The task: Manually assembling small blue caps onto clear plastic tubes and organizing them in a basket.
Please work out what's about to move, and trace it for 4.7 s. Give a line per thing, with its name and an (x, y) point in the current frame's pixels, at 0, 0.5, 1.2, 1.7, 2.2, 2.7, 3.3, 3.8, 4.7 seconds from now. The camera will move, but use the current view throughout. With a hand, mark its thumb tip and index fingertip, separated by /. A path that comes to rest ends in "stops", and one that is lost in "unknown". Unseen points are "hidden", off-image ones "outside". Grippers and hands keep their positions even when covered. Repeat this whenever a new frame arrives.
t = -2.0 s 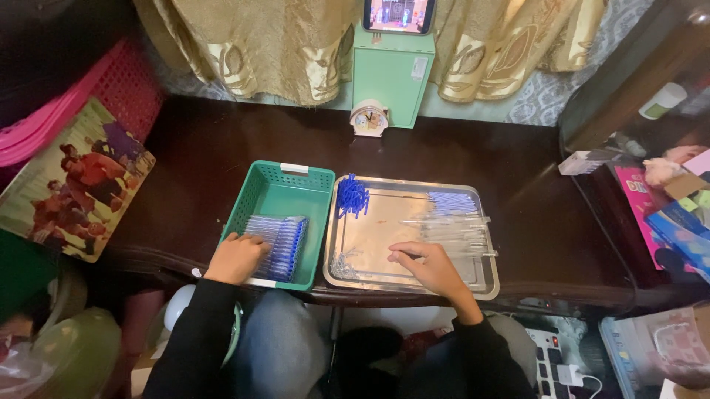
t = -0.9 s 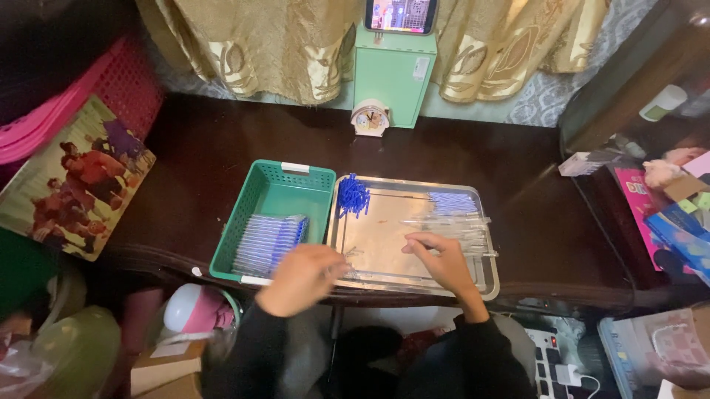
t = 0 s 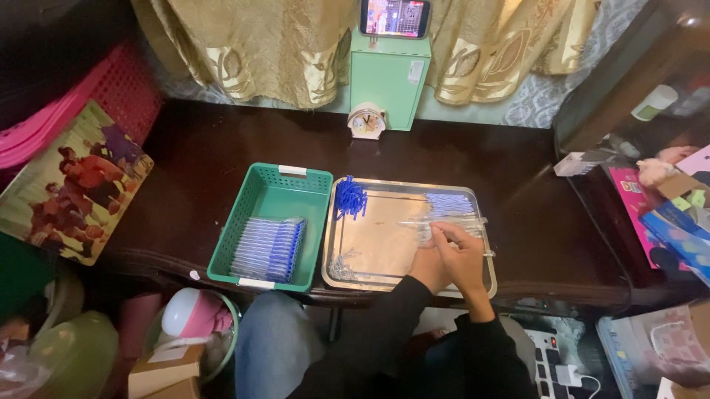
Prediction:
clear plastic pen tube: hidden hidden hidden hidden (376, 225) (365, 232) (357, 237) (357, 234) (361, 242)
left hand: (453, 262)/(450, 257) (455, 258)/(452, 252) (456, 259)/(452, 253) (448, 273)/(445, 250) (368, 240)/(375, 223) (362, 237)/(367, 233) (359, 238)/(362, 227) (357, 234)/(365, 229) (368, 240)/(372, 234)
right hand: (433, 232)/(429, 225) (433, 233)/(428, 225) (430, 233)/(425, 226) (430, 232)/(425, 225) (409, 246)/(404, 242) (373, 282)/(372, 266) (363, 284)/(361, 265) (357, 284)/(361, 274) (364, 277)/(366, 271)

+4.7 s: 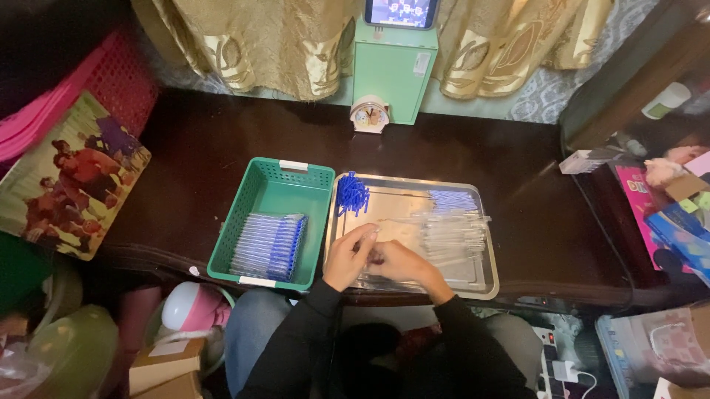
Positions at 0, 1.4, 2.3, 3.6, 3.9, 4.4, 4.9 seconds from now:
clear plastic pen tube: (367, 238) (377, 251) (377, 252) (369, 244) stops
left hand: (374, 236)/(377, 229) (387, 251)/(388, 247) (387, 255)/(386, 253) (380, 240)/(384, 234) stops
right hand: (368, 272)/(370, 266) (401, 247)/(400, 239) (394, 257)/(388, 236) (461, 195)/(457, 196) (460, 194)/(458, 196) (459, 194)/(456, 195) (447, 199)/(451, 195)

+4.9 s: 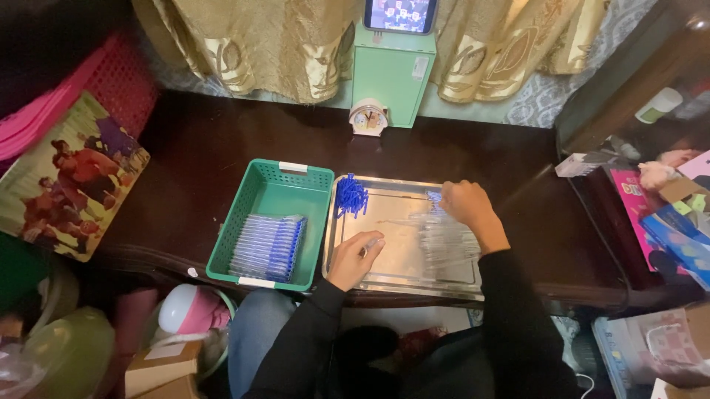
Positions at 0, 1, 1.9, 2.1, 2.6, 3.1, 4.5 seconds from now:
blue ink refill: (437, 201) (412, 234) (407, 238) (400, 239) (372, 246) stops
right hand: (444, 202)/(448, 198) (408, 242)/(402, 236) (403, 246)/(398, 239) (398, 247)/(392, 234) (397, 243)/(391, 226) (377, 216)/(370, 210) (372, 213)/(367, 206)

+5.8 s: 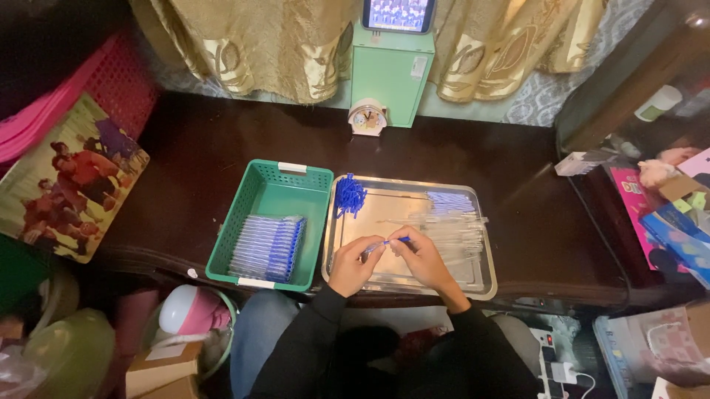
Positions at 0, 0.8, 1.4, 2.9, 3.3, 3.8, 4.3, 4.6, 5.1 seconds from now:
clear plastic pen tube: (372, 247) (372, 249) (372, 252) (296, 248) (267, 248) hidden hidden hidden hidden
blue ink refill: (373, 246) (373, 249) hidden (296, 248) (267, 248) hidden hidden hidden hidden
blue pen cap: (399, 239) (393, 243) (384, 249) (315, 246) (284, 249) hidden hidden hidden hidden
left hand: (382, 248)/(384, 242) (379, 254)/(380, 239) (381, 256)/(382, 238) (282, 257)/(297, 246) (257, 255)/(266, 248) (251, 263)/(261, 257) (259, 260)/(262, 257) stops
right hand: (392, 243)/(389, 243) (391, 243)/(381, 241) (385, 249)/(369, 239) (366, 268)/(353, 249) (374, 262)/(360, 250) (372, 264)/(359, 259) (370, 273)/(362, 267) stops

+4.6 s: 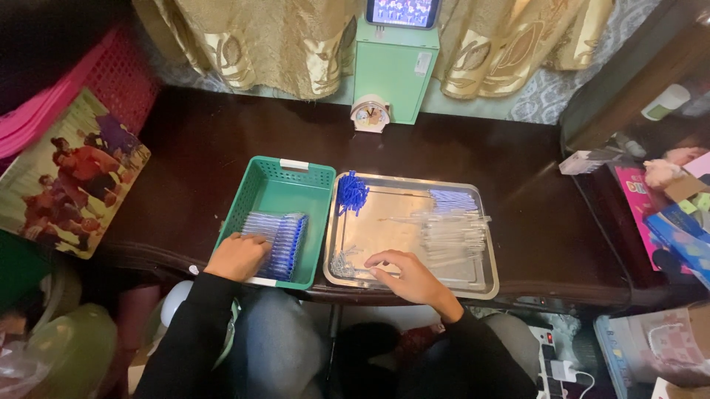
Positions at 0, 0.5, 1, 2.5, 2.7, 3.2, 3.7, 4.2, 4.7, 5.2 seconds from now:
clear plastic pen tube: hidden hidden hidden hidden hidden hidden hidden (385, 228) (387, 244) (379, 241)
left hand: (263, 254)/(265, 253) (259, 254)/(261, 254) (257, 254)/(261, 253) (441, 267)/(435, 256) (453, 263)/(452, 252) (456, 265)/(455, 261) (458, 264)/(456, 262) (390, 232)/(388, 224) (389, 246)/(393, 240) (384, 242)/(387, 237)
right hand: (373, 272)/(367, 266) (375, 271)/(369, 267) (376, 272)/(369, 267) (427, 238)/(423, 232) (429, 238)/(426, 233) (429, 239)/(426, 234) (429, 239)/(427, 233) (400, 254)/(395, 243) (368, 276)/(365, 259) (365, 277)/(363, 254)

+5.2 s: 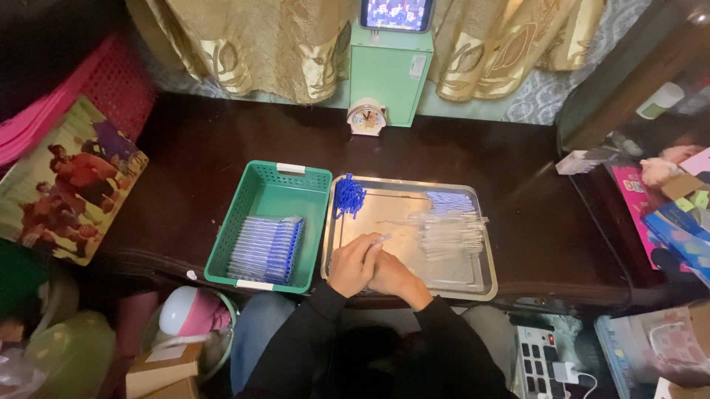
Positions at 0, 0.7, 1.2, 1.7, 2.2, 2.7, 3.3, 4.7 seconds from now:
right hand: (363, 280)/(360, 257) (367, 278)/(364, 265) (370, 280)/(366, 270) (396, 249)/(394, 245) (394, 250)/(388, 243) (392, 251)/(386, 242) (392, 253)/(388, 241) (456, 200)/(451, 198)

